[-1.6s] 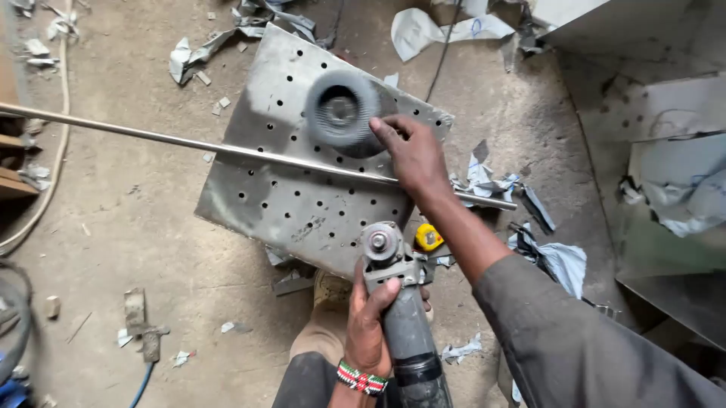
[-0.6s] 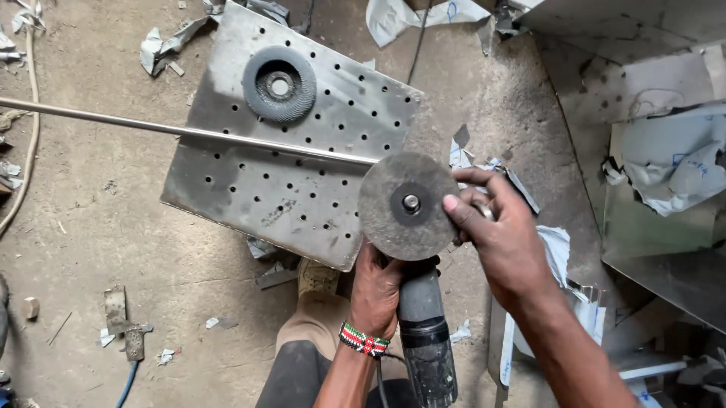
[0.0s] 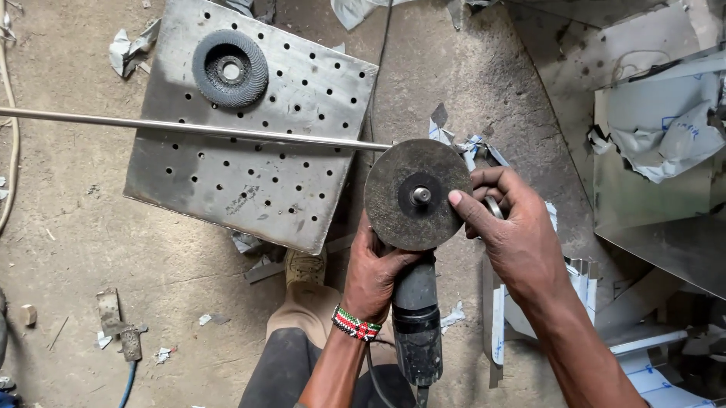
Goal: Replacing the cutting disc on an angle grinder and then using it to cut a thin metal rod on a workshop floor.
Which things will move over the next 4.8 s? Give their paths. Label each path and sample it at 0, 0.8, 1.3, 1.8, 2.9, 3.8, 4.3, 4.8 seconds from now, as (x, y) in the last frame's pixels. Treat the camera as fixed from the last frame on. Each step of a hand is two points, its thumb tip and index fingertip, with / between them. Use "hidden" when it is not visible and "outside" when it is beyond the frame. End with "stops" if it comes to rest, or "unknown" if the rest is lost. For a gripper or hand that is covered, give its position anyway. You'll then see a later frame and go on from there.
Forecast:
grey angle grinder: (416, 289) (419, 290) (417, 289) (416, 286) (429, 299) (466, 302) (476, 284) (537, 248)
thin cutting disc: (419, 195) (424, 195) (430, 195) (429, 192) (422, 189) (470, 177) (469, 176) (590, 160)
metal lock nut: (492, 207) (434, 197) (435, 196) (430, 193) hidden (482, 183) (464, 173) (585, 157)
left hand: (433, 249)/(398, 194) (431, 249)/(407, 196) (432, 248)/(414, 203) (428, 243)/(407, 196) (438, 240)/(413, 191) (477, 239)/(443, 179) (481, 235)/(482, 217) (519, 328)/(468, 240)
right hand: (455, 195)/(464, 183) (429, 217)/(449, 187) (436, 208)/(450, 199) (442, 213)/(439, 172) (394, 203)/(409, 142) (432, 178)/(491, 123) (537, 269)/(516, 270) (533, 249)/(499, 223)

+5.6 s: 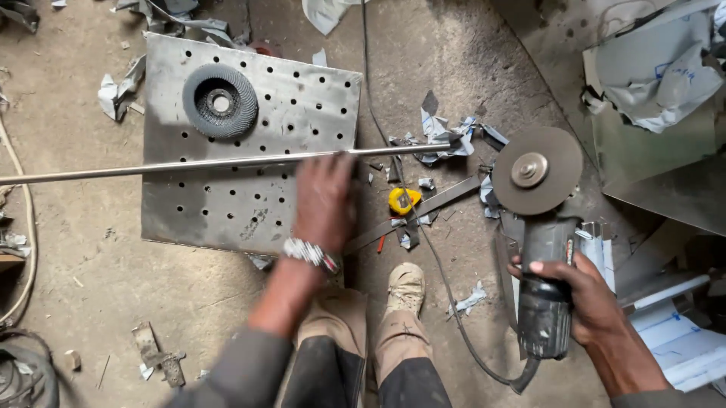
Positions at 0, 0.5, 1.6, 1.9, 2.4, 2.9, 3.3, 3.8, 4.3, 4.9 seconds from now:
grey angle grinder: (547, 261) (511, 267) (495, 252) (491, 243) (490, 239) (488, 238) (491, 238) (490, 236) stops
thin cutting disc: (537, 170) (452, 193) (429, 181) (426, 174) (425, 169) (424, 167) (428, 167) (427, 164) stops
metal lock nut: (529, 170) (445, 193) (422, 182) (421, 175) (418, 170) (417, 168) (421, 168) (420, 165) stops
long thin metal rod: (225, 163) (217, 157) (218, 165) (218, 165) (216, 164) (214, 163) (213, 163) (211, 163) (209, 164) (203, 166)
left hand: (341, 190)/(354, 153) (323, 153)/(335, 141) (354, 156)/(359, 141) (350, 155)/(359, 141) (350, 156)/(360, 142) (344, 154)/(360, 144) (344, 154)/(360, 146) (347, 152)/(361, 144) (349, 151)/(361, 146) (354, 153)/(362, 143)
right hand: (534, 267)/(537, 244) (485, 275)/(529, 218) (468, 263)/(510, 201) (464, 253)/(509, 192) (462, 251)/(505, 189) (459, 248)/(507, 185) (464, 250)/(511, 186) (461, 247)/(510, 185) stops

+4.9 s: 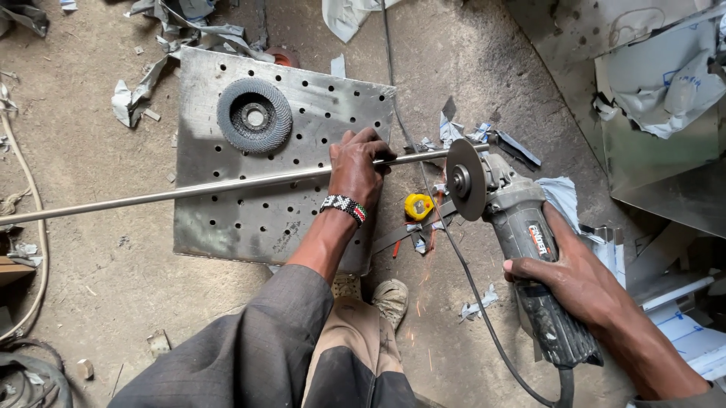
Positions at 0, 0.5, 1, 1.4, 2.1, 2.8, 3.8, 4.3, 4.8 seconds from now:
grey angle grinder: (531, 252) (540, 265) (528, 261) (528, 256) (530, 250) (528, 253) (527, 261) (527, 255) (524, 260)
thin cutting disc: (466, 179) (472, 194) (462, 190) (463, 187) (464, 177) (463, 180) (465, 191) (466, 181) (463, 189)
metal lock nut: (459, 180) (466, 195) (455, 190) (457, 187) (458, 177) (458, 181) (459, 191) (460, 182) (457, 190)
left hand: (385, 166)/(395, 158) (395, 171)/(395, 154) (397, 171)/(395, 157) (397, 172)/(396, 159) (392, 171)/(397, 161) (391, 170)/(397, 162) (401, 174)/(397, 158) stops
right hand: (509, 262)/(549, 201) (515, 279)/(557, 215) (502, 275)/(545, 204) (504, 270)/(548, 198) (507, 261)/(550, 195) (504, 263)/(549, 199) (504, 276)/(548, 207) (503, 267)/(551, 204) (502, 270)/(545, 212)

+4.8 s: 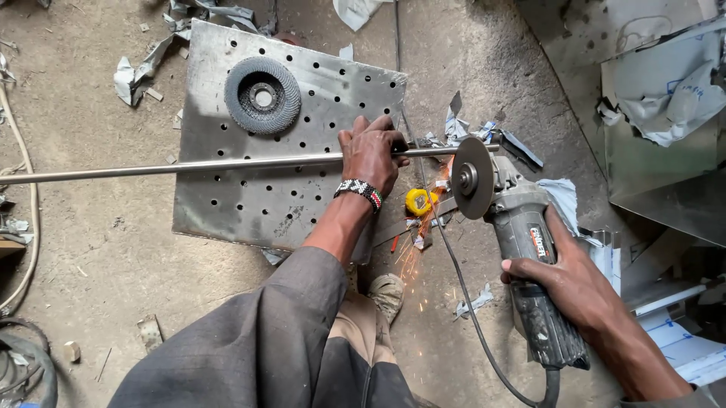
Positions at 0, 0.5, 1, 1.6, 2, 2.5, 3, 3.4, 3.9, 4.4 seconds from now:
grey angle grinder: (531, 252) (538, 245) (531, 251) (549, 266) (531, 263) (530, 252) (529, 252) (523, 252) (532, 247) (524, 265)
thin cutting disc: (472, 178) (478, 168) (472, 178) (494, 183) (479, 188) (477, 177) (477, 175) (470, 182) (478, 169) (473, 192)
metal lock nut: (466, 179) (472, 168) (465, 179) (487, 183) (472, 188) (471, 178) (471, 176) (465, 182) (471, 169) (468, 193)
long thin metal rod: (250, 163) (249, 162) (250, 160) (257, 134) (264, 158) stops
left hand: (406, 165)/(404, 146) (404, 163)/(404, 153) (406, 163)/(406, 152) (379, 163)/(409, 147) (405, 158)/(412, 147) (410, 154)/(411, 148) (406, 155)/(411, 148) (409, 156)/(411, 146) (404, 151)/(412, 145) (419, 158)/(410, 149)
right hand: (509, 259)/(553, 205) (515, 253)/(562, 191) (508, 259)/(553, 201) (525, 276)/(578, 219) (509, 274)/(560, 216) (507, 261)/(556, 203) (507, 261)/(557, 204) (502, 261)/(547, 208) (508, 255)/(560, 200) (503, 277)/(549, 218)

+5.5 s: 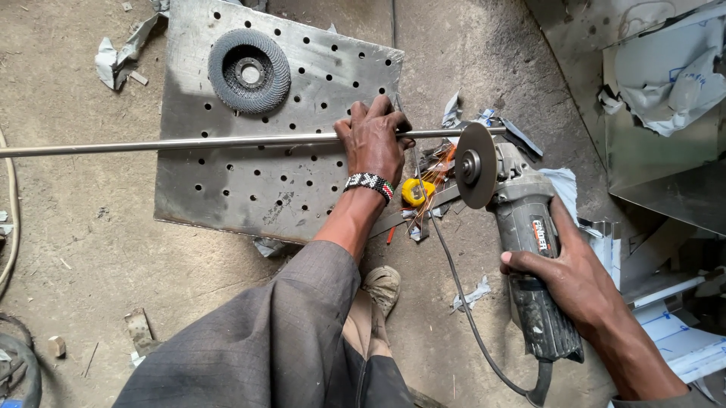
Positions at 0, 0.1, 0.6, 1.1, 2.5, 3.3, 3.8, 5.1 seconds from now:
grey angle grinder: (531, 244) (531, 243) (531, 238) (524, 240) (583, 196) (604, 247) (594, 254) (639, 275)
thin cutting disc: (475, 165) (475, 164) (479, 154) (474, 163) (550, 137) (514, 166) (510, 166) (547, 190)
metal lock nut: (470, 167) (469, 164) (472, 154) (468, 163) (545, 138) (503, 169) (501, 170) (536, 193)
long thin metal rod: (252, 141) (251, 140) (241, 140) (231, 142) (247, 112) stops
short metal rod piece: hidden hidden hidden (425, 113) hidden (470, 156) (473, 166) (506, 175)
left hand: (404, 144)/(407, 134) (405, 143)/(406, 133) (400, 142)/(406, 132) (405, 144)/(407, 127) (440, 138)/(434, 139) (463, 166)/(454, 156) (468, 173)/(458, 166) (494, 177)/(489, 176)
right hand: (506, 254)/(557, 194) (508, 252)/(557, 192) (507, 244)/(549, 184) (501, 249)/(552, 198) (576, 198)/(595, 168) (582, 258)/(615, 178) (570, 265)/(615, 179) (609, 288)/(631, 191)

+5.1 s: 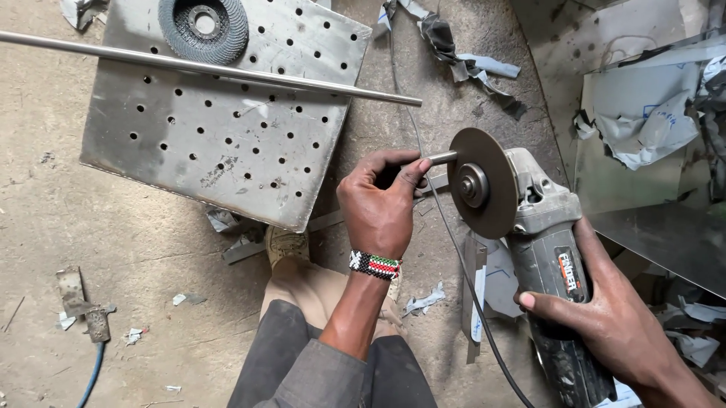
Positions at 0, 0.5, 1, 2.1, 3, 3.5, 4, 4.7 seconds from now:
grey angle grinder: (556, 281) (555, 284) (557, 291) (580, 305) (560, 299) (567, 306) (574, 280) (567, 266)
thin cutting disc: (482, 184) (487, 186) (491, 191) (507, 201) (494, 195) (510, 199) (486, 192) (482, 178)
metal lock nut: (472, 186) (475, 188) (481, 193) (496, 202) (484, 197) (502, 199) hidden hidden
short metal rod piece: (439, 159) (445, 164) (454, 170) (450, 166) (459, 177) (456, 178) (445, 183) (431, 176)
left hand: (426, 159)/(421, 157) (432, 165)/(427, 163) (440, 168)/(436, 169) (434, 169)/(428, 163) (447, 174)/(441, 172) (437, 175)/(435, 173) (429, 179)/(426, 180) (430, 181)/(426, 166)
right hand: (522, 290)/(565, 196) (523, 293)/(565, 198) (526, 297)/(565, 209) (547, 307)/(593, 227) (531, 301)/(571, 215) (555, 288)/(561, 236) (536, 301)/(617, 192) (531, 289)/(606, 179)

